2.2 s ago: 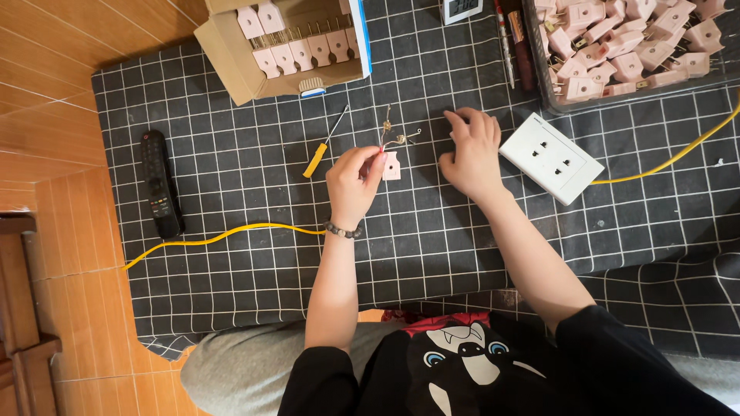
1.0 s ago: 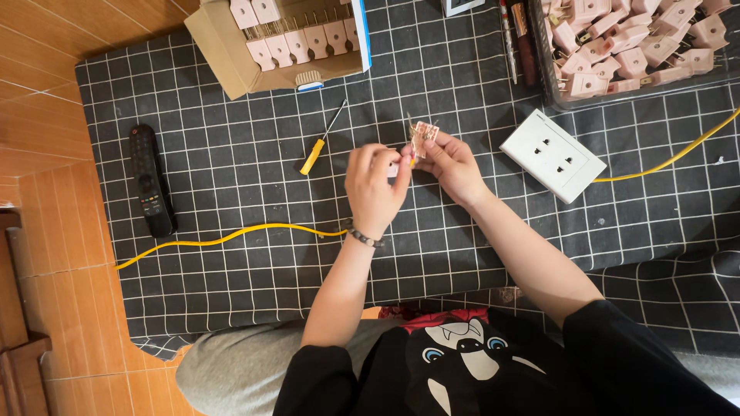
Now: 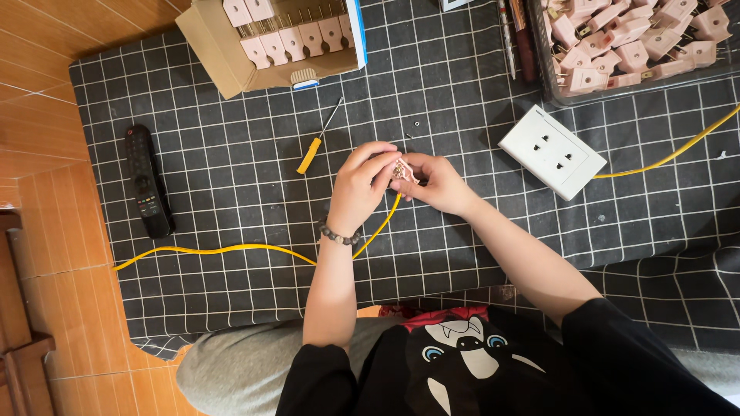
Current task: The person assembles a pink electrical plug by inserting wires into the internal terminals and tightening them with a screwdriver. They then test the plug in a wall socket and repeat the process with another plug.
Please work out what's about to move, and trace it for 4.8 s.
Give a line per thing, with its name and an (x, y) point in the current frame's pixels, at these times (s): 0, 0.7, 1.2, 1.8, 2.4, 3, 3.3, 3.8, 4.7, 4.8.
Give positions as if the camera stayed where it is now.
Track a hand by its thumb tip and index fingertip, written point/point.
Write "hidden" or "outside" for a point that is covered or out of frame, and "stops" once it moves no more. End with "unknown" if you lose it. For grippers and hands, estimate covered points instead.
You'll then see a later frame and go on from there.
pink plug housing base: (404, 173) (402, 174) (404, 175) (398, 175) (403, 179) (404, 178) (405, 178) (422, 144) (409, 170) (409, 173)
yellow cable with metal prongs: (275, 247) (275, 246) (277, 245) (277, 244) (278, 243) (279, 243) (279, 243) (279, 226) (279, 240) (280, 240)
left hand: (392, 162)/(399, 156) (389, 166)/(396, 165) (390, 166)/(397, 165) (387, 164)/(394, 165) (391, 172)/(396, 175) (386, 168)/(396, 168) (390, 166)/(401, 161) (421, 174)/(412, 175) (395, 161)/(402, 154) (393, 163)/(402, 160)
right hand: (392, 187)/(388, 174) (394, 184)/(384, 168) (395, 184)/(389, 184) (398, 173)/(394, 187) (396, 180)/(396, 189) (396, 180)/(394, 182) (397, 178)/(395, 180) (427, 132)/(413, 130) (405, 156)/(394, 159) (405, 160)/(394, 165)

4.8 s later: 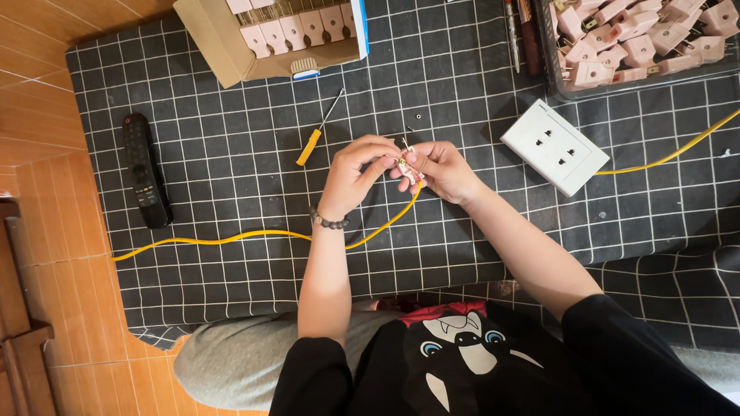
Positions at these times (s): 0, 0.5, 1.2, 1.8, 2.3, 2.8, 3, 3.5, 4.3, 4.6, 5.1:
pink plug housing base: (409, 166) (402, 185) (414, 155) (415, 149) (432, 192) (426, 130) (425, 138) (420, 143) (414, 145) (414, 142) (408, 159)
pink plug cover: (388, 146) (388, 146) hidden hidden (390, 161) (381, 154) (379, 151) (384, 143) (411, 143) (412, 139) (407, 157)
left hand: (393, 156)/(402, 153) (386, 169)/(395, 171) (422, 173)/(408, 123) (415, 165)/(410, 119) (403, 176)/(404, 139) (378, 144)/(366, 120) (384, 161)/(384, 137) (386, 160)/(387, 137) (407, 163)/(416, 145) (407, 160)/(416, 145) (395, 146)/(397, 120)
right hand: (405, 154)/(394, 158) (397, 178)/(388, 185) (405, 146)/(400, 148) (406, 141)/(401, 140) (431, 185)/(421, 183) (424, 119)/(415, 118) (423, 127)/(414, 127) (417, 132)/(409, 132) (413, 153)/(400, 129) (412, 152)/(401, 128) (397, 169)/(390, 146)

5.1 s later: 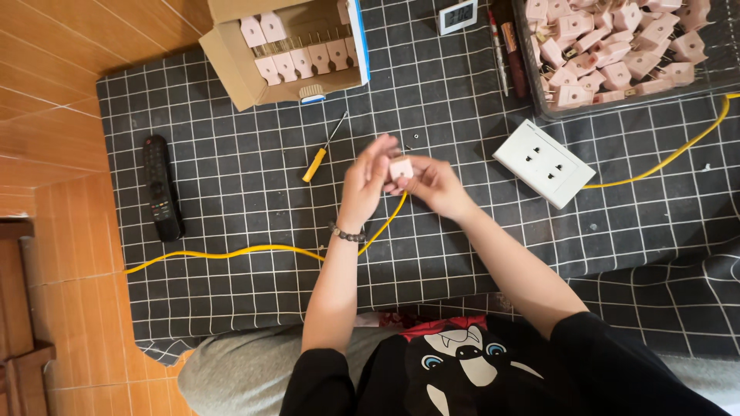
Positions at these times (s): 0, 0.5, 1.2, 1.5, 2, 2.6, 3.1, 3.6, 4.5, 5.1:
pink plug housing base: (401, 172) (389, 182) (386, 185) (387, 183) (388, 178) (397, 166) (395, 166) (399, 167) (404, 160) (397, 164)
pink plug cover: (400, 170) (388, 179) (385, 183) (386, 181) (387, 176) (396, 164) (394, 164) (399, 166) (404, 159) (397, 163)
left hand: (388, 160)/(390, 136) (355, 146)/(398, 148) (398, 160)/(397, 152) (393, 159)/(390, 162) (381, 155)/(384, 154) (392, 174)/(389, 168) (394, 171)/(382, 155) (397, 174)/(407, 137) (395, 155)/(399, 154) (389, 153)/(396, 163)
right hand: (391, 182)/(385, 161) (385, 193)/(375, 174) (385, 198)/(375, 180) (384, 193)/(374, 177) (386, 187)/(377, 174) (387, 172)/(385, 157) (387, 175)/(385, 155) (392, 174)/(389, 156) (400, 170)/(401, 144) (394, 175)/(395, 150)

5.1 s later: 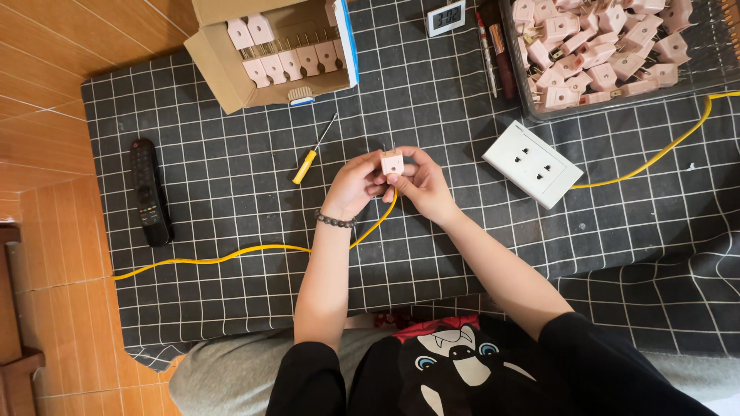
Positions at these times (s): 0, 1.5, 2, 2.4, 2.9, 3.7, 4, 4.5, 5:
pink plug housing base: (392, 165) (425, 136) (426, 136) (423, 139) stops
pink plug cover: (392, 164) (424, 136) (423, 136) (420, 139) stops
yellow cable with metal prongs: (271, 246) (272, 226) stops
yellow-handled screwdriver: (313, 153) (365, 160) (375, 162) stops
left hand: (383, 154)/(390, 164) (362, 165)/(355, 154) (374, 167)/(366, 161) (373, 170)/(369, 167) (364, 161)/(360, 145) (363, 164)/(362, 149) (360, 161)/(359, 149) (359, 163)/(358, 147) (367, 165)/(369, 147)
right hand: (389, 176)/(390, 151) (418, 144)/(420, 138) (416, 145)/(420, 139) (414, 149)/(423, 140) stops

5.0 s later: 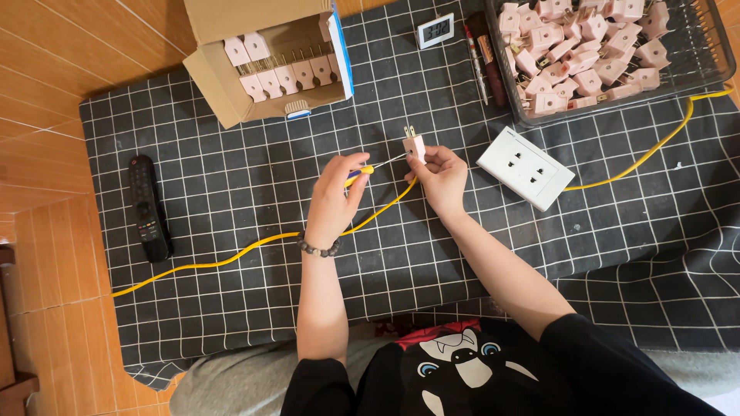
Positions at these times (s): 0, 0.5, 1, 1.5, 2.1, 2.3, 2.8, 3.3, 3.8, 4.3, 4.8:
pink plug housing base: (416, 147) (416, 147) (415, 148) (417, 146) (441, 151) (426, 157) (414, 172) (374, 151) (389, 155) (399, 150) (396, 153)
pink plug cover: (413, 147) (412, 147) (412, 148) (413, 146) (440, 150) (425, 156) (414, 170) (374, 150) (389, 155) (399, 151) (396, 155)
yellow cable with metal prongs: (273, 238) (273, 238) (273, 238) (271, 239) (282, 230) (270, 213) (264, 224) (251, 238) (264, 229) (270, 226) (264, 229)
yellow-handled screwdriver: (370, 169) (371, 170) (369, 172) (354, 163) (321, 158) stops
white socket box with yellow lead: (526, 168) (526, 168) (526, 168) (526, 168) (526, 168) (526, 168) (524, 165) (457, 169) (413, 152) stops
left hand: (366, 173)/(368, 155) (362, 174)/(375, 161) (362, 173)/(368, 170) (350, 165)/(355, 158) (460, 207)/(445, 205) (426, 180)/(400, 141) (413, 176)/(409, 163) (371, 160)/(362, 144) (392, 163)/(390, 143) (400, 159)/(403, 132) (408, 180)/(380, 124)
right hand: (407, 157)/(414, 149) (407, 157)/(414, 150) (407, 158)/(415, 148) (408, 157)/(415, 149) (442, 142)/(440, 148) (430, 152)/(429, 154) (507, 186)/(528, 167) (458, 204)/(473, 149) (414, 178)/(403, 133) (405, 181)/(426, 121) (414, 181)/(431, 113)

